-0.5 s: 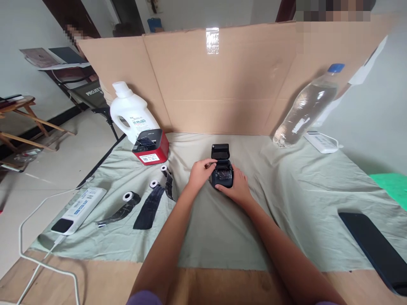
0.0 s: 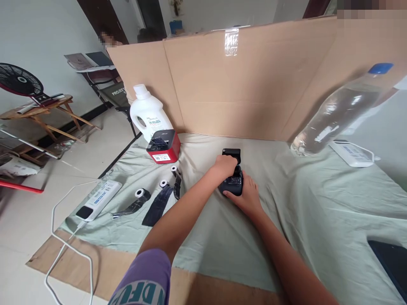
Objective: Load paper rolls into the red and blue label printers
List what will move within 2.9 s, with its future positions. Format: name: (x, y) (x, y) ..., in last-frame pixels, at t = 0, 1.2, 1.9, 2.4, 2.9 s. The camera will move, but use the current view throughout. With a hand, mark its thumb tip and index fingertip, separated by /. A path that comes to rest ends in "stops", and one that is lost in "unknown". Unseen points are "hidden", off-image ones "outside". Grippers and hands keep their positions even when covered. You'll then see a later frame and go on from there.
black paper roll: (176, 177) (178, 177) (237, 167) (234, 167) (235, 185)
black paper roll: (233, 172) (188, 173) stops
left hand: (230, 172)/(233, 171) (176, 175)/(180, 168) (228, 169)/(233, 172) (225, 167)/(231, 169) (226, 191)/(234, 189)

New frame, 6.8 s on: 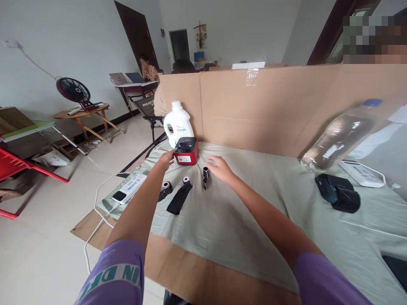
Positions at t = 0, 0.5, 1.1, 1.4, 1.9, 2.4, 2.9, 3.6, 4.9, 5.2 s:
red and black label printer: (186, 152) (185, 153) (240, 157) (248, 174) (245, 177) (245, 177) (246, 177) (246, 178) (246, 174) (248, 170)
black paper roll: hidden hidden hidden hidden hidden hidden hidden (245, 168) (197, 155) (191, 166)
left hand: (176, 150)/(176, 151) (177, 151)/(177, 147) (226, 164)/(225, 152) (238, 178)/(237, 167) (235, 182)/(232, 170) (232, 180)/(233, 177) (232, 181)/(234, 177) (233, 182)/(234, 177) stops
right hand: (207, 163)/(206, 161) (188, 162)/(193, 155) (237, 174)/(253, 157) (248, 189)/(263, 175) (244, 192)/(260, 176) (244, 193)/(260, 174) (251, 190)/(261, 174) (255, 159)/(250, 169) (196, 151)/(193, 146) (190, 162)/(185, 160)

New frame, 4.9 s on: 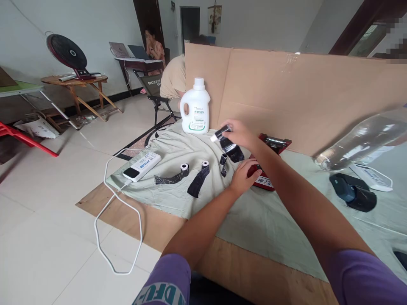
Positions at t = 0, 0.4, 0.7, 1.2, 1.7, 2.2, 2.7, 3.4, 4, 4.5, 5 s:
black paper roll: (223, 163) (223, 163) (223, 163) (223, 165) (275, 153) (270, 165) (273, 166) hidden hidden hidden hidden
black paper roll: (223, 138) (208, 151) (207, 154) (206, 150) stops
left hand: (260, 171)/(260, 164) (260, 170)/(261, 164) (262, 170)/(260, 164) (257, 174)/(258, 170) (260, 171)/(260, 165) (265, 178)/(268, 167) (267, 180)/(273, 171) (264, 176)/(268, 162) (261, 176)/(262, 162) (256, 173)/(259, 161) (261, 176)/(262, 160)
right hand: (223, 133)/(219, 128) (207, 147)/(202, 144) (205, 151)/(199, 149) (223, 162)/(222, 159) (274, 148)/(273, 146) (271, 160)/(265, 157) (281, 153)/(278, 154) (286, 164)/(281, 153) (291, 164)/(281, 155) (284, 165)/(280, 154) (290, 164)/(280, 156)

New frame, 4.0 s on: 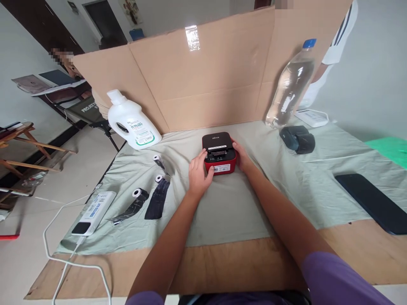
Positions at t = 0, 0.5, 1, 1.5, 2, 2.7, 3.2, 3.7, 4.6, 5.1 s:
left hand: (212, 166)/(208, 152) (207, 164)/(205, 152) (212, 165)/(207, 150) (220, 157)/(215, 145) (229, 152)/(223, 139) (226, 154)/(223, 142) (226, 154)/(226, 144) (220, 156)/(223, 145) (218, 148)/(220, 148) (216, 151)/(221, 142)

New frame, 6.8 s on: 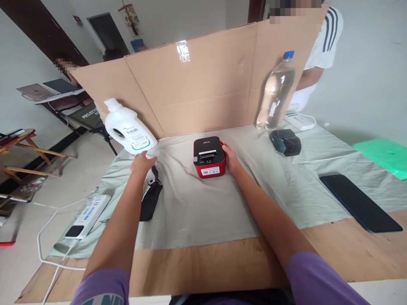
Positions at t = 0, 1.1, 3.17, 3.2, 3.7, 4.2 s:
dark blue label printer: (284, 141) (284, 141) (284, 141) (284, 141) (281, 141) (214, 168)
red and black label printer: (209, 158) (210, 158) (142, 157) stops
black paper roll: (153, 168) (170, 179) (172, 187) stops
left hand: (159, 156)/(151, 155) (172, 179)/(170, 172) (109, 147)/(118, 144) (103, 147)/(110, 141) (233, 211)/(239, 197) (214, 191)/(210, 173)
right hand: (223, 146)/(219, 142) (222, 145)/(217, 142) (168, 156)/(168, 148) (176, 155)/(175, 148) (275, 143)/(292, 136) (208, 170)/(219, 150)

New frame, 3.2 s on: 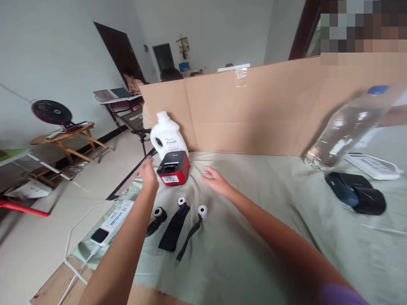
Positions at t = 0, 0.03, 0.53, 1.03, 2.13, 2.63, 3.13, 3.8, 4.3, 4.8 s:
dark blue label printer: (354, 192) (354, 192) (347, 190) (257, 207) (256, 226) (242, 217) stops
black paper roll: hidden hidden hidden hidden (256, 230) (256, 230) (248, 215) (242, 203) (150, 226) (149, 236)
left hand: (152, 158)/(158, 155) (148, 157)/(153, 152) (282, 281)/(288, 258) (253, 237)/(249, 210) (231, 222)/(240, 206) (239, 218)/(241, 206) stops
right hand: (202, 177)/(202, 167) (211, 178)/(210, 168) (335, 189)/(363, 185) (247, 207)/(261, 184) (268, 213)/(260, 207) (267, 195)/(258, 190) (250, 193)/(255, 203) (252, 196)/(256, 191) (158, 204)/(162, 195) (146, 219)/(152, 206)

